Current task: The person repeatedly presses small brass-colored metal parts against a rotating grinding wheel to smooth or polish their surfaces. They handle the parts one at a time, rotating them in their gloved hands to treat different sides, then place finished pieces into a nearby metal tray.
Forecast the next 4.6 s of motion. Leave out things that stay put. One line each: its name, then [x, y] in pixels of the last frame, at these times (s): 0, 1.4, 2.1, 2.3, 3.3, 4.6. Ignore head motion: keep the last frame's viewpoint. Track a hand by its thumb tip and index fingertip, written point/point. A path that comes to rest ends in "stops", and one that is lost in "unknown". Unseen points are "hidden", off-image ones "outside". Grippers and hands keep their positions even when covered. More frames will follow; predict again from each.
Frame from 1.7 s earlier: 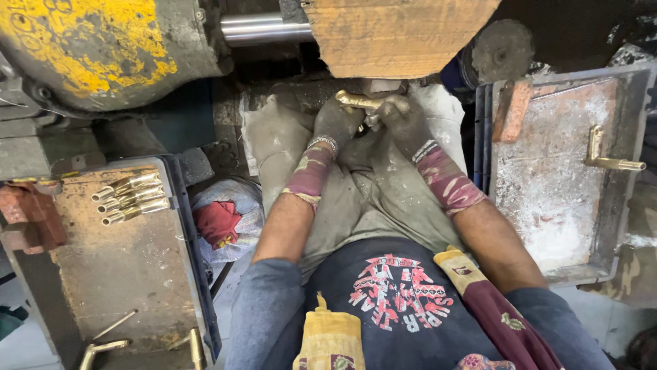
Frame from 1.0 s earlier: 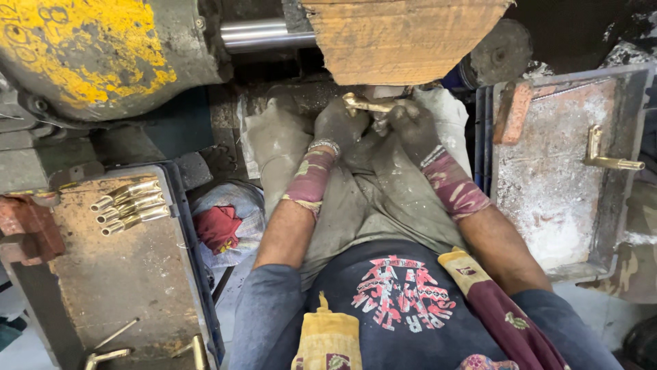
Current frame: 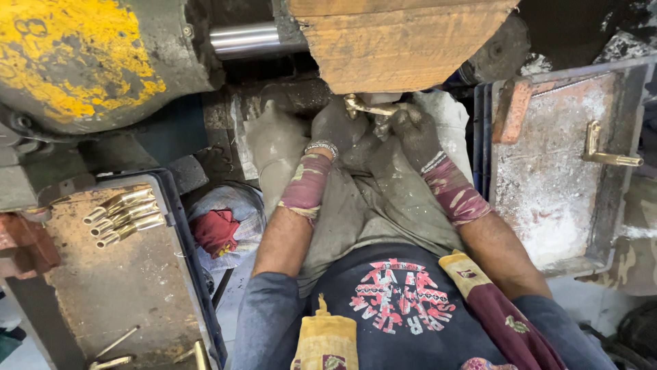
L-shaped brass handle: [370, 108] [396, 180] [370, 108] [366, 106] [370, 130] [352, 116]
left hand: [364, 115]/[354, 99] [389, 156]/[411, 140] [372, 122]/[373, 113] [376, 110]/[378, 100] [359, 152]/[348, 147] [359, 134]/[352, 126]
right hand: [397, 112]/[382, 116] [396, 228]/[391, 210] [392, 129]/[385, 125] [385, 121]/[382, 121] [392, 120]/[374, 119] [364, 107]/[353, 109]

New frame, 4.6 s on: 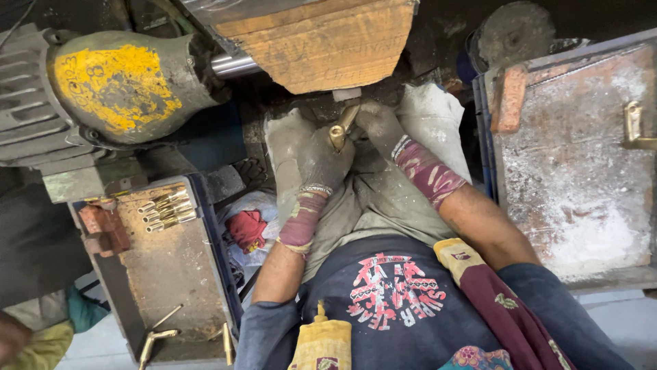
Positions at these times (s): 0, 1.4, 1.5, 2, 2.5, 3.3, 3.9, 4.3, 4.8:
L-shaped brass handle: [344, 123] [408, 159] [403, 169] [335, 183] [360, 123] [355, 117] [351, 119] [355, 118] [359, 115]
left hand: [349, 140]/[342, 133] [320, 185]/[302, 161] [315, 198]/[280, 168] [296, 150]/[322, 137] [342, 130]/[333, 108] [347, 128]/[331, 115] [342, 125]/[325, 111] [337, 125]/[332, 120] [338, 120]/[335, 120]
right hand: [357, 114]/[347, 118] [383, 196]/[382, 164] [378, 204]/[375, 171] [355, 213]/[350, 182] [355, 139]/[354, 128] [357, 126]/[361, 125] [351, 127]/[350, 121] [356, 122]/[357, 121] [359, 119]/[360, 115]

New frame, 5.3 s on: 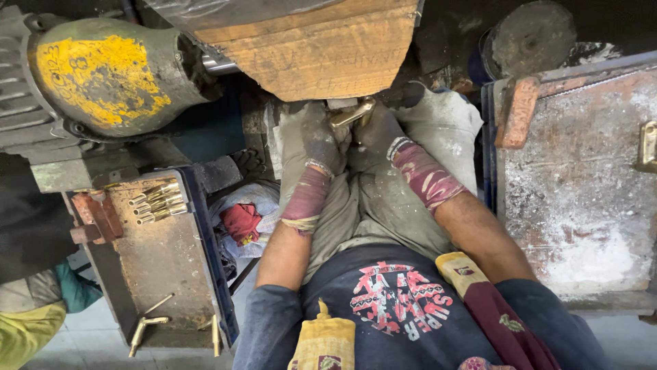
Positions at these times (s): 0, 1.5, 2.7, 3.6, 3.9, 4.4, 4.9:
L-shaped brass handle: [353, 114] [349, 117] [361, 191] [378, 113] [373, 111] [381, 116] [385, 114]
left hand: [344, 126]/[333, 110] [345, 134]/[323, 102] [316, 160]/[327, 136] [336, 84]/[386, 88] [337, 89]/[376, 85] [342, 84]/[392, 81] [343, 85]/[390, 80]
right hand: [361, 116]/[363, 112] [358, 128]/[366, 110] [365, 208]/[368, 187] [364, 136]/[373, 121] [365, 135]/[365, 129] [367, 141]/[364, 140] [367, 131]/[374, 121]

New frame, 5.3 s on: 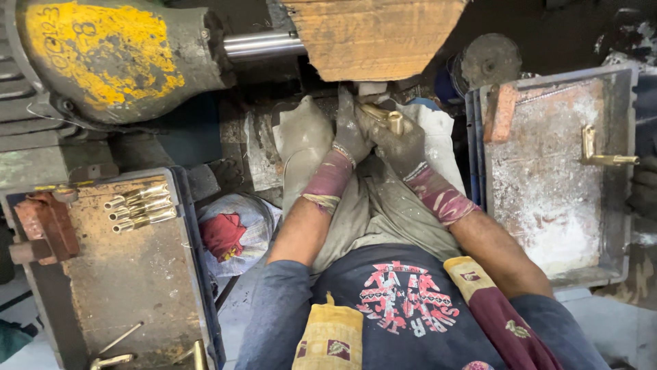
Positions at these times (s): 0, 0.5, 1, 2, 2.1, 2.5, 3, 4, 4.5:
L-shaped brass handle: [384, 117] [388, 117] [393, 115] [383, 189] [385, 187] [384, 181] [386, 180] [365, 111] [367, 109]
small dirty rag: hidden hidden hidden [373, 153] [374, 151] [374, 144] [377, 143] [345, 127] [347, 125]
left hand: [338, 88]/[381, 90] [350, 94]/[381, 101] [352, 92]/[375, 95] [360, 123]/[385, 131] [361, 118]/[381, 123] [358, 112]/[373, 114] [360, 116]/[384, 118] [346, 104]/[339, 90] [339, 112]/[342, 107]
right hand: [374, 132]/[372, 127] [377, 126]/[377, 124] [374, 122]/[370, 113] [366, 223]/[364, 203] [368, 224]/[366, 202] [369, 219]/[366, 196] [369, 218]/[368, 192] [367, 126]/[369, 115] [367, 127]/[372, 113]

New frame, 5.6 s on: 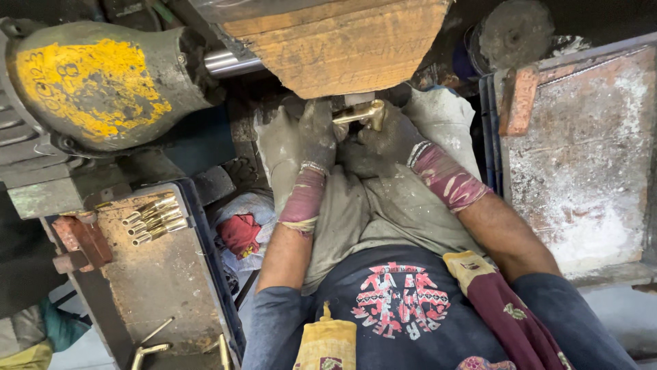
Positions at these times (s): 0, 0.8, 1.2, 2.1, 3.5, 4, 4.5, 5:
L-shaped brass handle: [360, 114] [365, 105] [363, 182] [601, 173] hidden hidden hidden [648, 138]
L-shaped brass handle: [149, 210] [149, 210] [149, 210] [149, 210] [149, 210] [173, 203] [153, 210] [378, 186]
small dirty rag: [340, 131] [340, 150] [340, 167] [347, 180] hidden hidden hidden [329, 228]
left hand: [329, 112]/[327, 100] [346, 118]/[342, 115] [340, 162]/[330, 120] [341, 152]/[346, 142] [184, 214]/[174, 209] [130, 207]/[123, 210] [132, 220]/[127, 232] [324, 206]/[330, 194]
right hand: [363, 135]/[360, 114] [367, 131]/[369, 119] [376, 195]/[374, 170] [596, 181]/[589, 177] unknown

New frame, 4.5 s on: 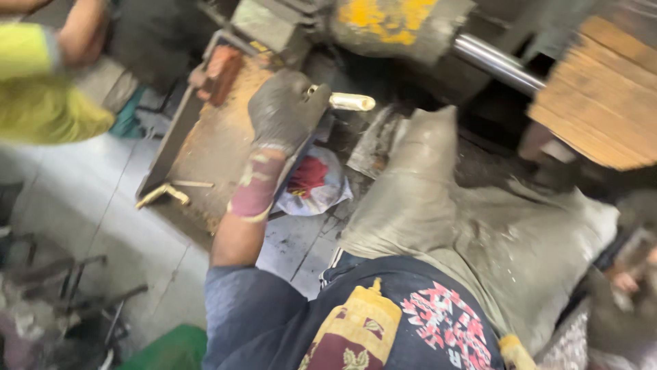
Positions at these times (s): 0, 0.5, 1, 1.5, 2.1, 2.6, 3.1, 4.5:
L-shaped brass handle: [344, 101] [540, 241] [542, 211] [531, 178] [521, 173] [539, 175] [525, 174] [573, 198]
small dirty rag: hidden [470, 234] [499, 216] [493, 185] [495, 179] [503, 185] [500, 182] hidden
left hand: [329, 94]/[313, 98] [484, 215]/[494, 211] [513, 191]/[519, 198] [510, 159]/[510, 163] [511, 158]/[512, 162] [518, 162]/[521, 163] [515, 156]/[514, 164] [555, 195]/[557, 198]
right hand: [585, 279]/[625, 271] [541, 255]/[537, 235] [555, 231]/[534, 214] [550, 190]/[532, 179] [539, 185]/[525, 177] [550, 186]/[533, 181] [536, 184]/[522, 184] [549, 204]/[559, 200]

